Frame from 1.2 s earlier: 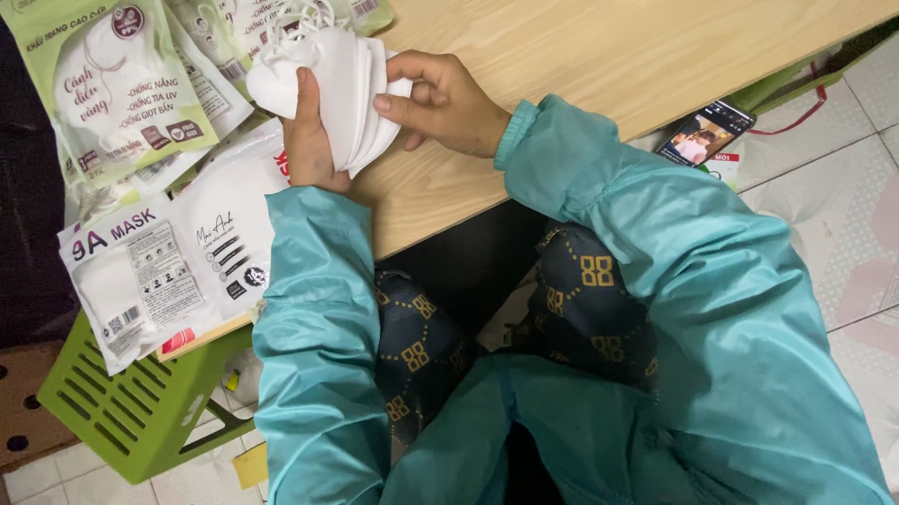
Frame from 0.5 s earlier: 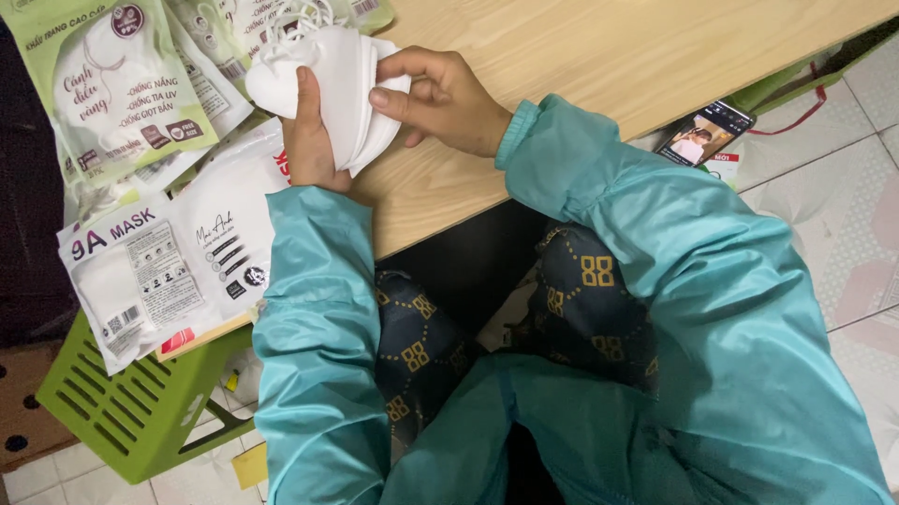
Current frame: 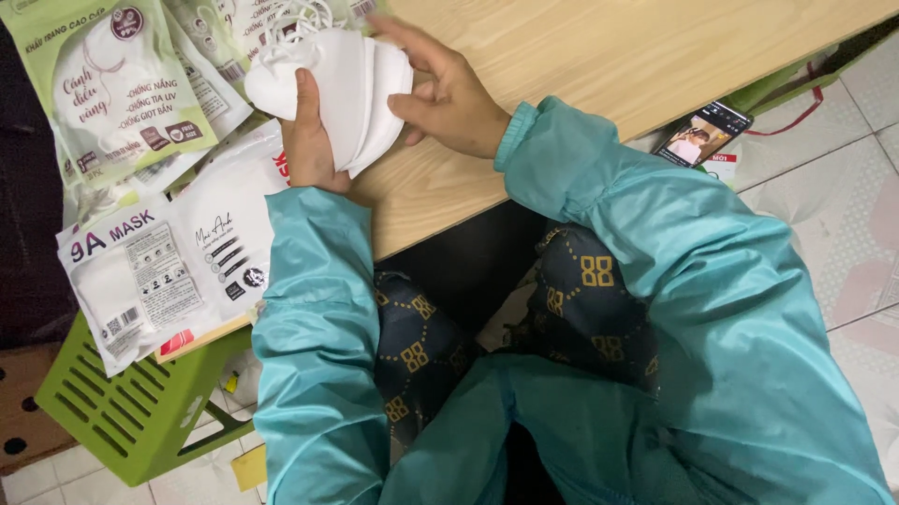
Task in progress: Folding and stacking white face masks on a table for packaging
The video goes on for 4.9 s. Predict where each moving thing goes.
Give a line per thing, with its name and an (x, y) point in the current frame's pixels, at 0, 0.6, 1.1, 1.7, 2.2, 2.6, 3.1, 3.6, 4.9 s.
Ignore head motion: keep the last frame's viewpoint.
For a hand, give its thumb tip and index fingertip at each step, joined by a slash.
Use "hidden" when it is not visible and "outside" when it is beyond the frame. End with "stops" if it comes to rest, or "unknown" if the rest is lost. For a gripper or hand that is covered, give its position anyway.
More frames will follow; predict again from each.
stack of white face masks: (334, 93) (333, 93) (337, 92) (364, 76) (376, 85) (391, 87) (382, 98) (385, 109) (390, 115)
left hand: (299, 73)/(303, 65) (301, 74)/(311, 62) (306, 71)/(319, 61) (400, 122)/(369, 112) (419, 128)/(384, 113) (417, 123)/(404, 130) (402, 130)/(393, 151) (400, 141)/(395, 151) (402, 144)/(402, 144)
right hand: (393, 103)/(379, 15) (379, 89)/(373, 46) (396, 103)/(390, 22) (422, 91)/(412, 47) (438, 106)/(434, 73) (460, 127)/(451, 91) (468, 112)/(452, 87) outside outside

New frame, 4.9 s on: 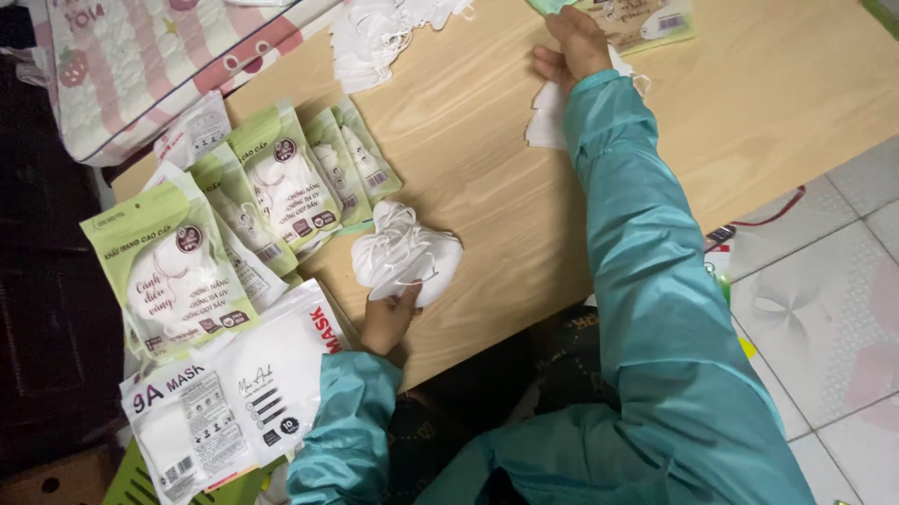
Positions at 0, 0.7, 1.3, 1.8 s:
mint green plastic packaging bag: (551, 6) (597, 7) (653, 0) (725, 10)
right hand: (549, 15)/(563, 8) (605, 15)/(616, 22) (562, 43)/outside (639, 10)/outside

